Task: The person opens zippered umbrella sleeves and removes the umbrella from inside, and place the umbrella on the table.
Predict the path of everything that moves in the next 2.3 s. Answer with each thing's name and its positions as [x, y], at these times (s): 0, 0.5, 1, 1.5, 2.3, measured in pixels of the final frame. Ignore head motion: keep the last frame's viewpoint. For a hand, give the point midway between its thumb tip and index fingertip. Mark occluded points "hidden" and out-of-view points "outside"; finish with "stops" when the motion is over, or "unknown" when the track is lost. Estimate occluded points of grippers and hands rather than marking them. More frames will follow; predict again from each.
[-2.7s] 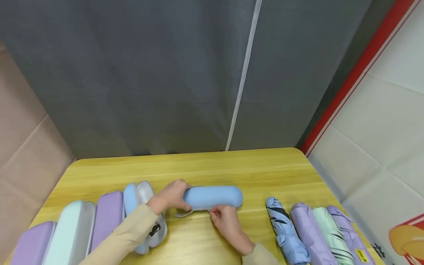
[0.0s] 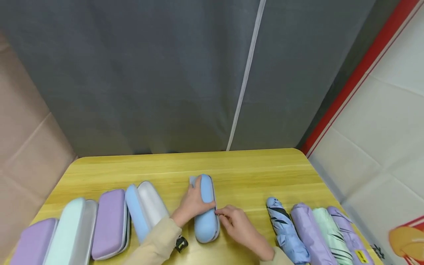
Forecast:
light blue zippered case: [206, 208] [202, 207] [200, 207] [201, 206] [194, 208]
plain blue folded umbrella: hidden [211, 207] [212, 206] [215, 207] [234, 204]
left hand: [207, 191] [197, 189] [194, 189] [196, 190] [181, 191]
right hand: [216, 216] [211, 207] [207, 206] [212, 201] [235, 199]

